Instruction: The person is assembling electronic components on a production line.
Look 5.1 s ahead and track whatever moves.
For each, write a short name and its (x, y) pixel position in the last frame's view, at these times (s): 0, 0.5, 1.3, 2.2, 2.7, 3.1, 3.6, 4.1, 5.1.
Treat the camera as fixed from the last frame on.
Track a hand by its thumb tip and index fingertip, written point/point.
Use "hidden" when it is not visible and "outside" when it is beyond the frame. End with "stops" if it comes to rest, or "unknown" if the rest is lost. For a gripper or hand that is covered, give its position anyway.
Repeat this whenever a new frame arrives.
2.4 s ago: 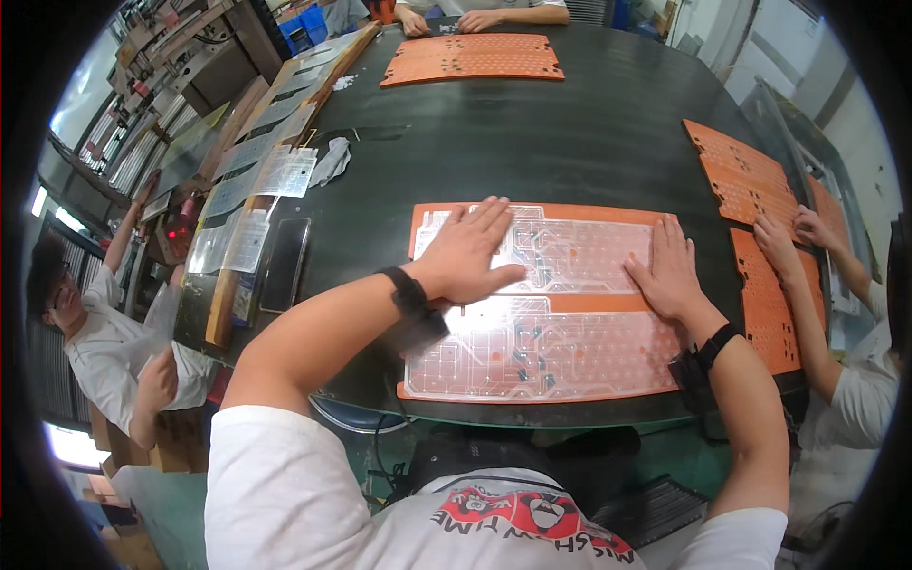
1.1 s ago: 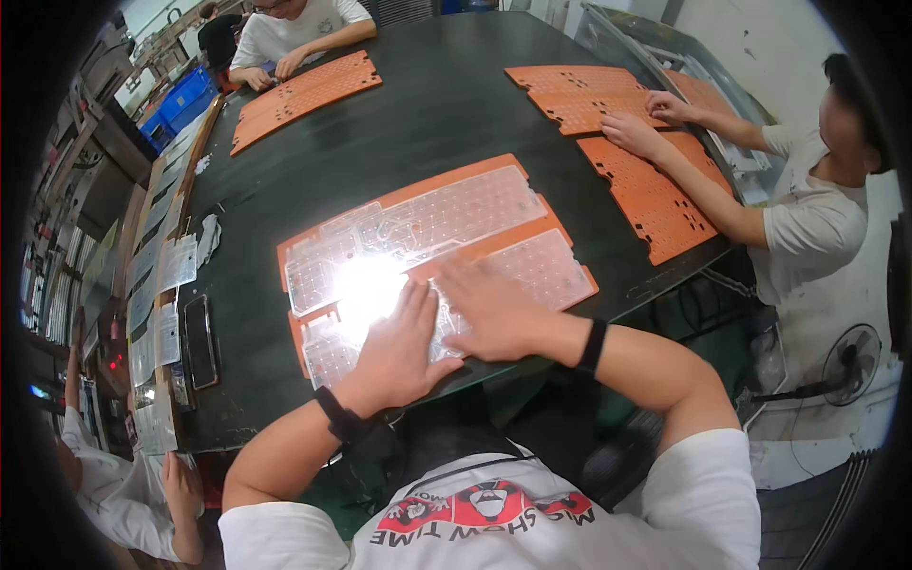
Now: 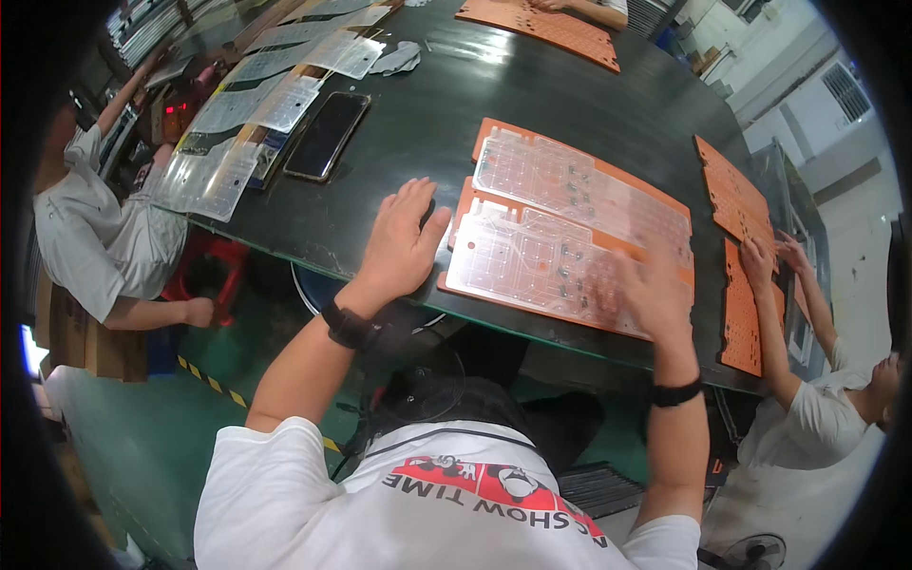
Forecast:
clear keyboard circuit membrane: (556, 271) (578, 279) (810, 374) (550, 554) (572, 569) (576, 565) hidden hidden hidden
clear keyboard circuit membrane: (584, 197) (584, 197) (584, 197) (584, 197) (584, 197) (584, 197) (584, 197) (605, 208) (785, 440)
left hand: (448, 216)/(435, 186) (437, 241)/(434, 214) (721, 462)/(731, 443) (574, 522)/(588, 520) (607, 378)/(636, 372) (589, 390)/(613, 381) (600, 421)/(621, 405) (557, 405)/(568, 376) (730, 473)/(749, 448)
right hand: (619, 259)/(639, 242) (536, 235)/(544, 251) unknown

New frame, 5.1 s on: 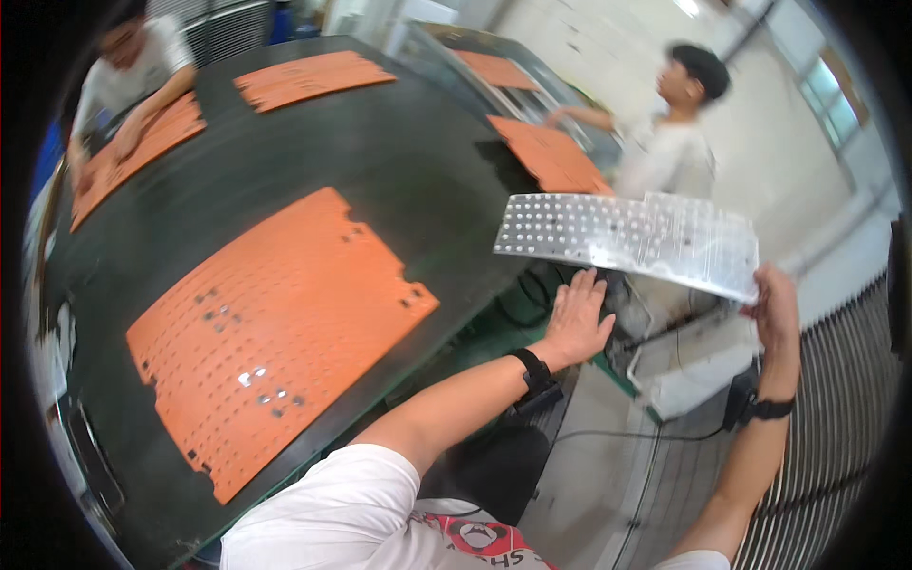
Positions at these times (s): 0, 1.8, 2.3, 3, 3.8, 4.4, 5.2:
clear keyboard circuit membrane: (630, 239) (575, 566) hidden hidden hidden hidden hidden
orange perforated jig board: (274, 335) (274, 335) (264, 327) (418, 220) (472, 177) stops
orange perforated jig board: (140, 154) (140, 154) (140, 154) (140, 154) (218, 287) (245, 311) (237, 326)
left hand: (607, 318)/(601, 283) (516, 415)/(535, 393) (312, 427)/(274, 381) (223, 358)/(194, 314) (189, 433)/(168, 428) unknown
right hand: (757, 269)/(752, 274) outside (492, 353)/(490, 340) (375, 357)/(369, 293) (350, 291)/(326, 231) (384, 314)/(389, 253) (326, 366)/(298, 352)

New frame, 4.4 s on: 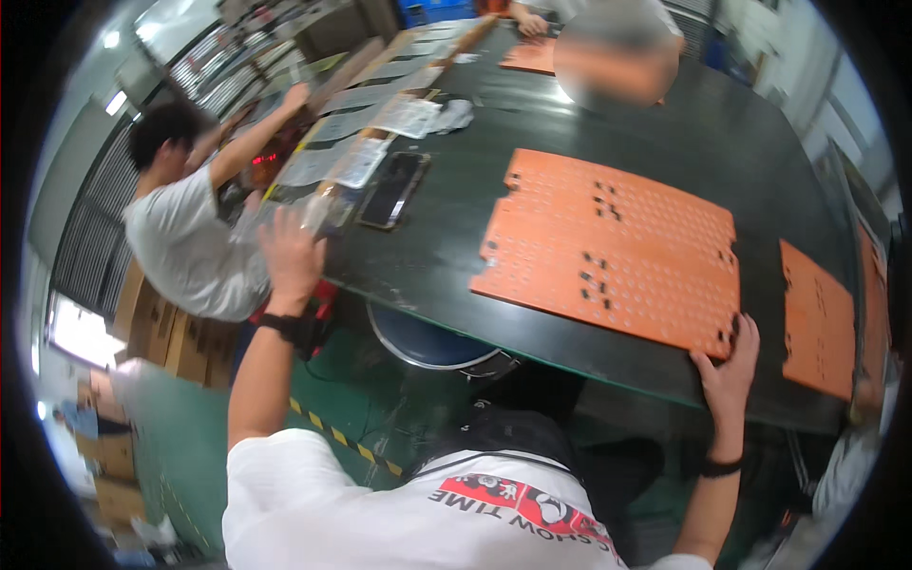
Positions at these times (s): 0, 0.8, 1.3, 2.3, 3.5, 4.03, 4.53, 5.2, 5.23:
clear keyboard circuit membrane: (295, 217) (462, 237) (625, 269) (615, 290) stops
clear keyboard circuit membrane: hidden hidden hidden (322, 211) (295, 212) (541, 50) (628, 148) (621, 204) (622, 204)
right hand: (698, 352)/(740, 316) (663, 331)/(649, 306) (779, 326)/(771, 315) (731, 323)/(731, 324) (721, 332)/(740, 302) (656, 285)/(639, 272) (781, 237)/(771, 232) (742, 240)/(738, 243) (741, 241)/(737, 243)

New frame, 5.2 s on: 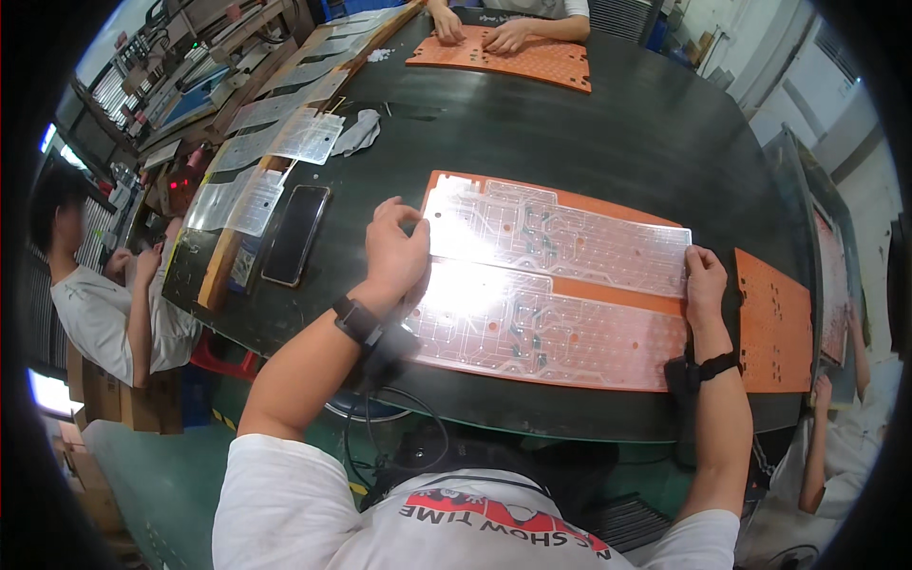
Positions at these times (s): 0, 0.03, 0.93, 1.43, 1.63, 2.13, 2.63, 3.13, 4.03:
clear keyboard circuit membrane: (556, 238) (557, 239) (562, 237) (562, 236) (559, 237) (575, 249) (564, 248) (562, 251) (559, 255)
left hand: (425, 225)/(416, 220) (428, 226)/(415, 215) (471, 267)/(452, 214) (471, 266)/(452, 215) (473, 267)/(453, 215) (516, 272)/(514, 218) (605, 288)/(604, 231) (525, 258)/(523, 199) (488, 262)/(482, 197)
right hand: (689, 247)/(684, 249) (688, 248)/(683, 249) (675, 252)/(678, 254) (640, 284)/(652, 253) (637, 288)/(651, 256) (535, 258)/(549, 215) (629, 281)/(662, 242) unknown

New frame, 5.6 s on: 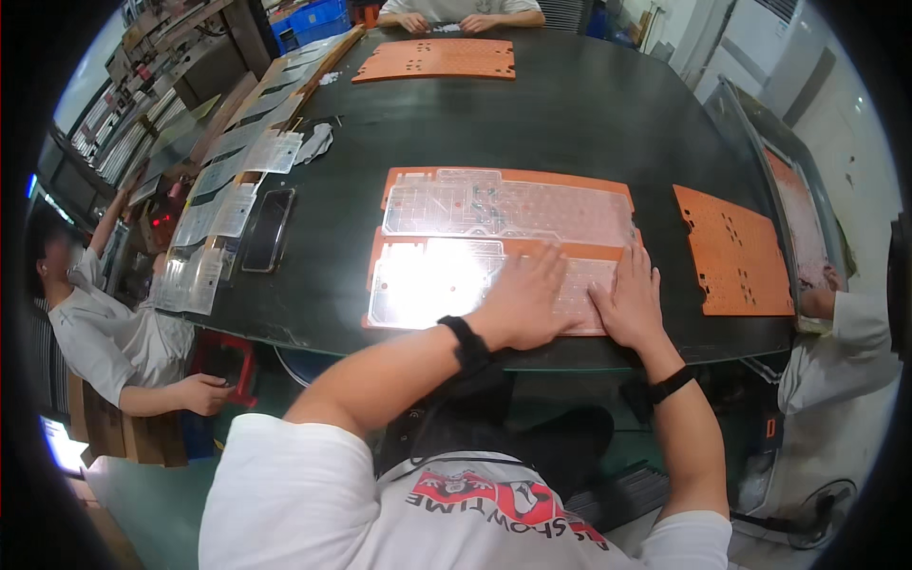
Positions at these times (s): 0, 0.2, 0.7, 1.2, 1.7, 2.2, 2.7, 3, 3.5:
clear keyboard circuit membrane: (499, 289) (506, 292) (485, 285) (505, 284) (749, 235) (760, 490) (587, 555) (592, 549) (633, 547)
left hand: (576, 317)/(560, 256) (512, 309)/(492, 244) (371, 276)/(349, 246) (372, 285)/(354, 257) (670, 451)/(695, 414) (715, 497)/(739, 471) (588, 530)/(598, 521) (633, 483)/(659, 479) (605, 379)/(629, 358)
right hand: (595, 288)/(628, 247) (600, 290)/(637, 249) (503, 266)/(528, 231) (461, 246)/(479, 260) (852, 154)/(852, 161) unknown

